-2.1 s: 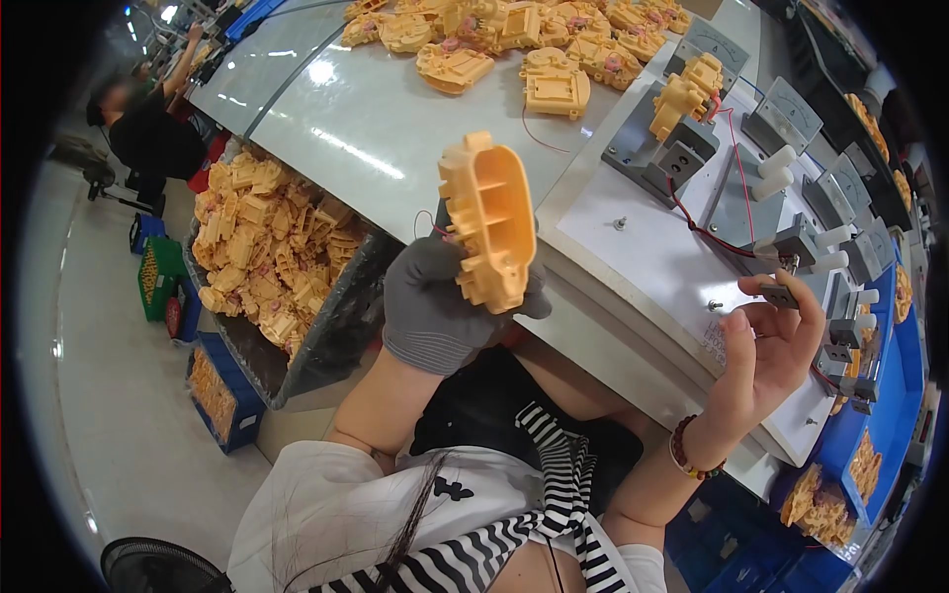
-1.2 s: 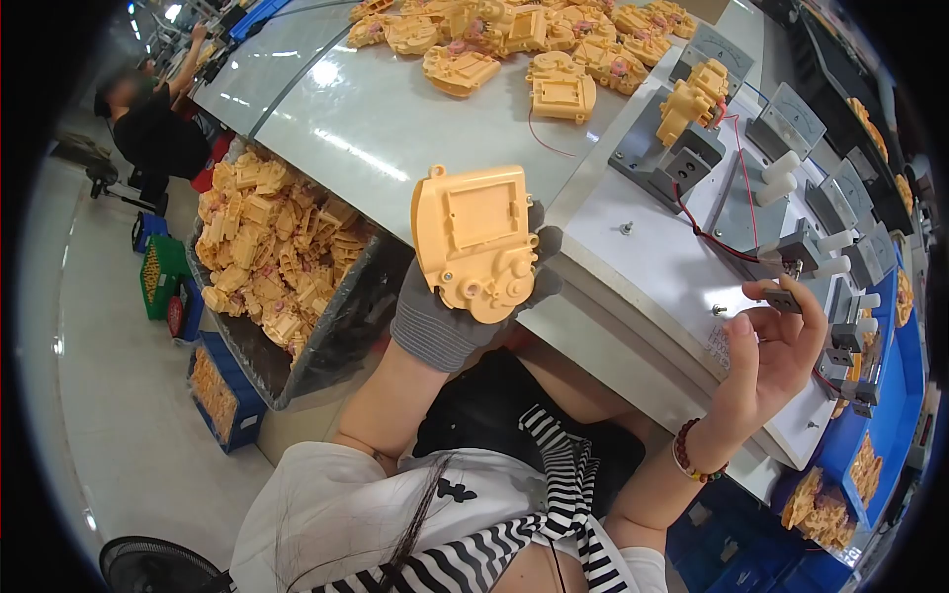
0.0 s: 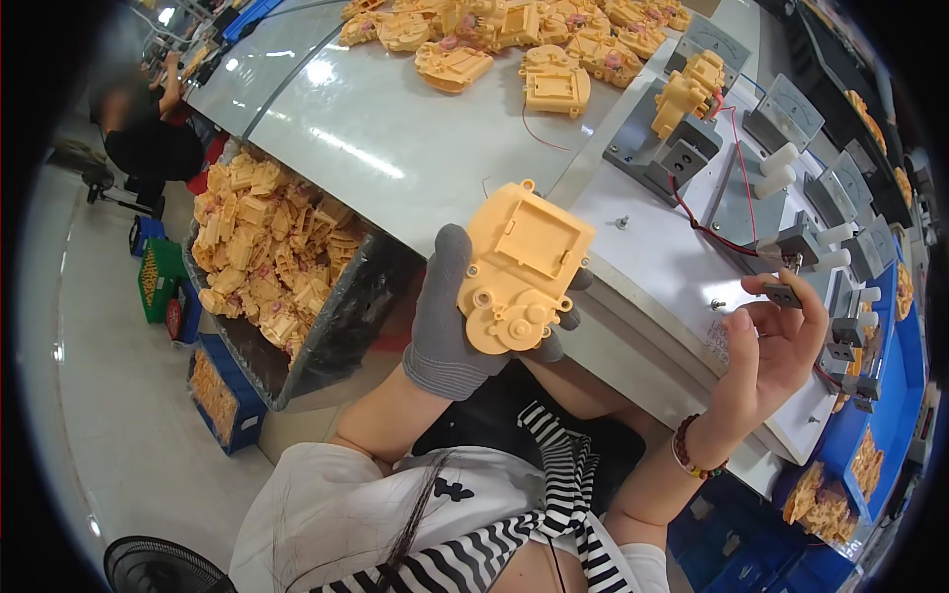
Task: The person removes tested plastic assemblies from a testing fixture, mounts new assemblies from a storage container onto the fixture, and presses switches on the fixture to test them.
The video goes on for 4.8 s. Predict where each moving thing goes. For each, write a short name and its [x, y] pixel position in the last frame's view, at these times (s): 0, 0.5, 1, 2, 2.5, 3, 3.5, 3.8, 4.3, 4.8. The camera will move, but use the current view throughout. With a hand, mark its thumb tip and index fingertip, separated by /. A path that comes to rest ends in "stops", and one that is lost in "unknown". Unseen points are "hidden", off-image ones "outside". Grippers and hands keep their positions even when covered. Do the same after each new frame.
yellow plastic gearbox assembly: [522, 267] [526, 271] [525, 269] [558, 261] [615, 262] [745, 221] [784, 196] [785, 177] stops
left hand: [424, 221]/[538, 212] [426, 219]/[541, 211] [430, 220]/[544, 220] [467, 192]/[609, 213] [540, 228]/[667, 229] [794, 196]/[763, 125] [835, 184]/[823, 135] [822, 229]/[802, 169] [250, 159]/[266, 176] [359, 251]/[342, 235]

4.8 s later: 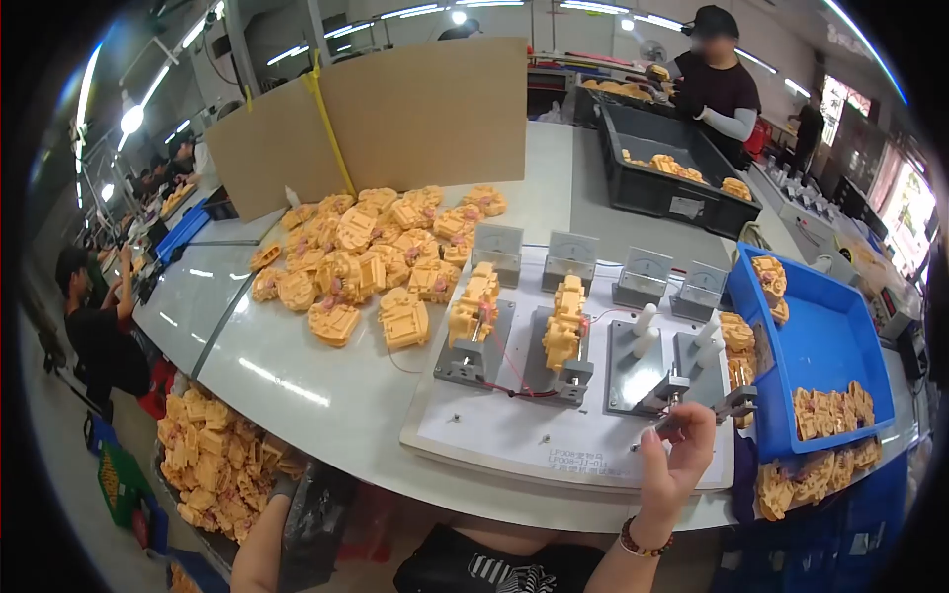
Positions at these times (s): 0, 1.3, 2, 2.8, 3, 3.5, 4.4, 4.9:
yellow plastic gearbox assembly: hidden hidden [287, 433] [363, 366] [372, 364] [625, 321] [650, 337] [650, 337]
left hand: [306, 474]/[289, 462] [293, 460]/[285, 452] [265, 459]/[280, 415] [303, 374]/[356, 359] [300, 370]/[346, 356] [643, 289]/[636, 286] [374, 423]/[377, 385] [295, 493]/[284, 499]
right hand: [648, 434]/[672, 410] [648, 442]/[661, 422] [657, 438]/[668, 411] [655, 437]/[669, 415] [653, 438]/[669, 417] [645, 438]/[663, 416] [710, 446]/[748, 408] [719, 433]/[752, 399]

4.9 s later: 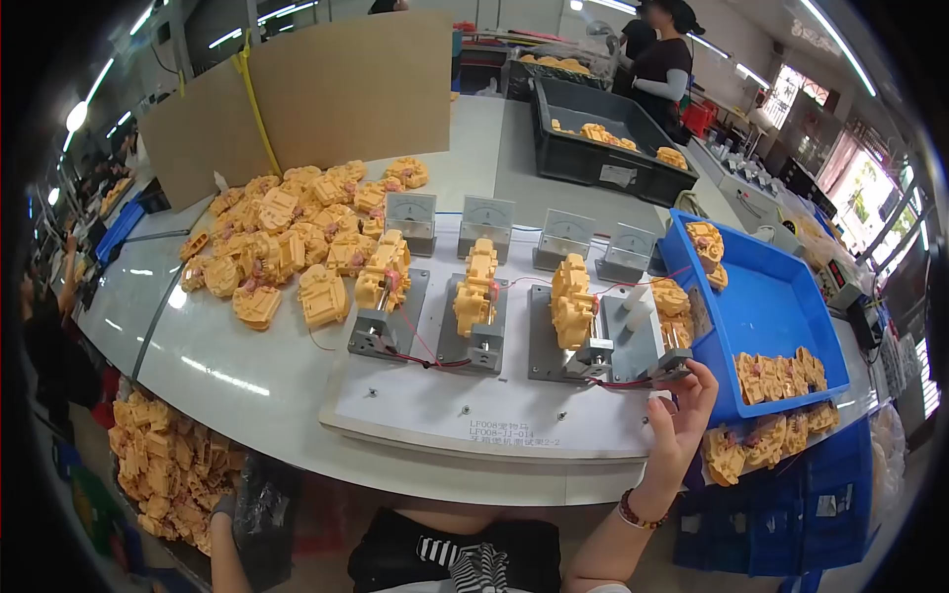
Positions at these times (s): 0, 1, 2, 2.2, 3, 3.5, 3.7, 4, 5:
yellow plastic gearbox assembly: hidden [241, 391] [355, 429] [356, 416] [628, 264] [641, 332] [652, 338] [649, 312] [649, 312]
left hand: [243, 489]/[234, 496] [175, 395]/[228, 347] [267, 430]/[332, 385] [280, 410]/[339, 387] [664, 260]/[652, 247] [684, 320]/[646, 292] [688, 318]/[667, 263] [409, 409]/[397, 401] [475, 408]/[464, 412]
right hand: [653, 398]/[688, 363] [671, 400]/[677, 386] [674, 400]/[679, 383] [674, 400]/[678, 384] [660, 400]/[674, 382] [660, 401]/[675, 387] [661, 400]/[683, 378] [667, 423]/[678, 411] [557, 413]/[565, 418]

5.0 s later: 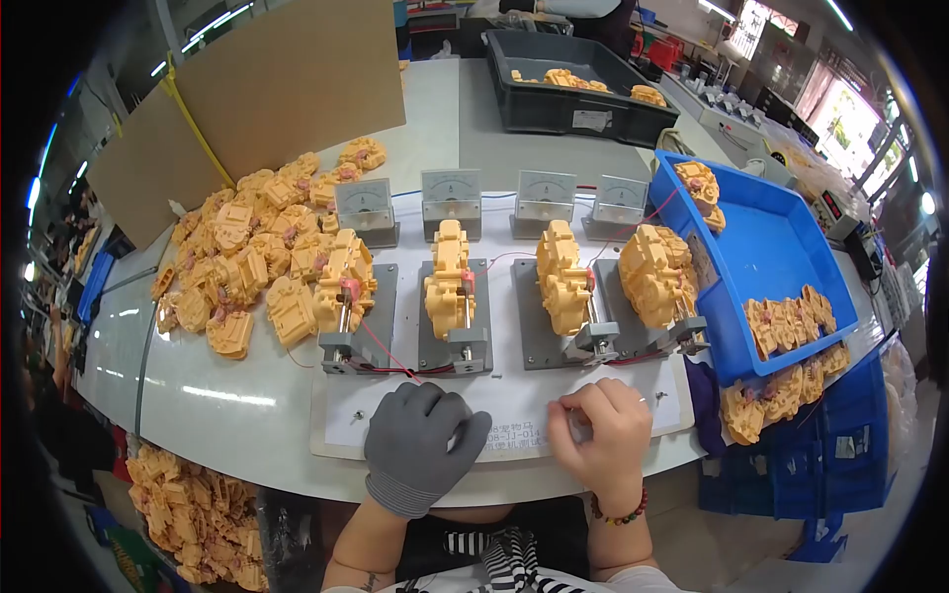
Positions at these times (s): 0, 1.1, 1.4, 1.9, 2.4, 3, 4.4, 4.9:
left hand: [470, 416]/[458, 423] [298, 358]/[310, 303] [306, 362]/[310, 301] [310, 364]/[316, 302] [312, 362]/[315, 303] [310, 363]/[314, 303] [326, 349]/[316, 295] [319, 358]/[312, 304]
right hand: [562, 406]/[572, 411] [731, 349]/[706, 286] [718, 336]/[684, 284] [690, 341]/[674, 289] [712, 342]/[682, 287] [710, 342]/[680, 285] [682, 350]/[685, 290] [691, 360]/[684, 290]

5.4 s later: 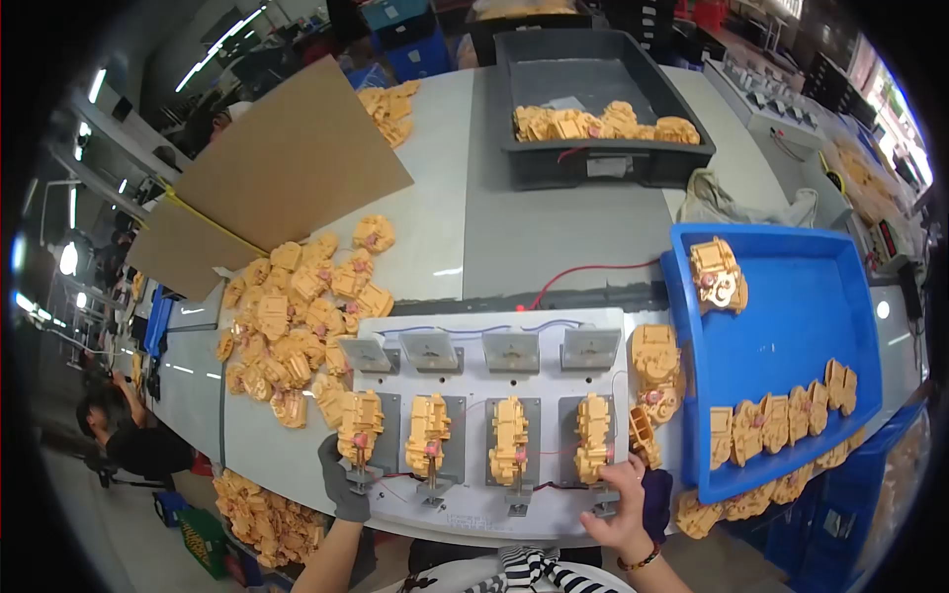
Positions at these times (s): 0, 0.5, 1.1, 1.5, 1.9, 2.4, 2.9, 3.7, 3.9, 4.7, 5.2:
left hand: [348, 458]/[337, 436] [362, 462]/[357, 452] [358, 462]/[360, 459] [356, 461]/[357, 456] [358, 462]/[359, 456] [360, 460]/[361, 451] [364, 459]/[362, 452] [353, 457]/[360, 450] [353, 458]/[358, 449] [358, 500]/[327, 476] [379, 494]/[363, 486]

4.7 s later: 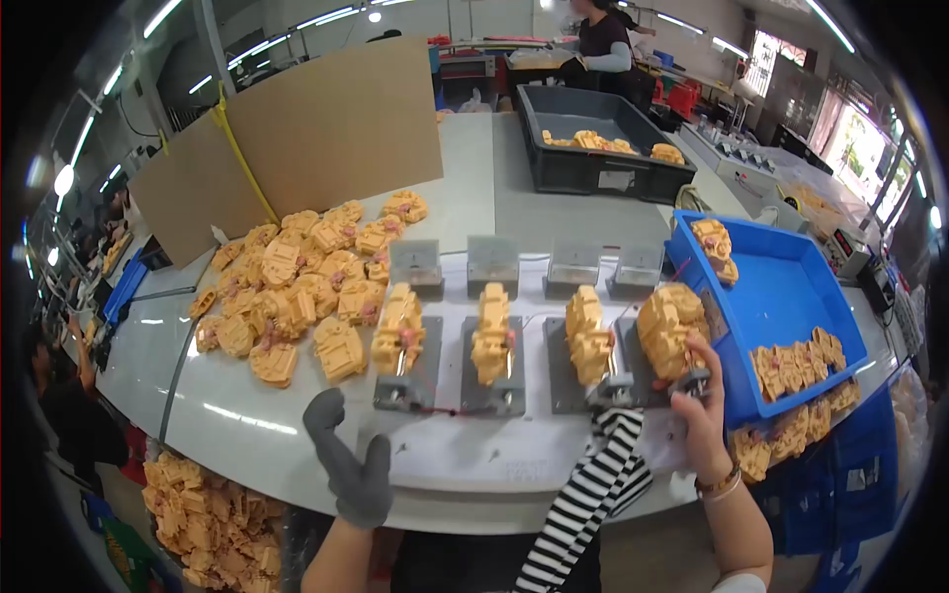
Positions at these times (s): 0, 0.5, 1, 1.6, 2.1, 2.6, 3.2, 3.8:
left hand: [376, 442]/[342, 393] [410, 432]/[387, 420] [413, 436]/[402, 444] [410, 435]/[398, 440] [413, 433]/[400, 439] [415, 437]/[403, 443] stops
right hand: [675, 399]/[689, 340] [675, 397]/[693, 340] [674, 399]/[694, 339] [670, 396]/[709, 336] [668, 396]/[709, 339] [675, 391]/[704, 343] [691, 392]/[713, 346] [707, 391]/[718, 352]

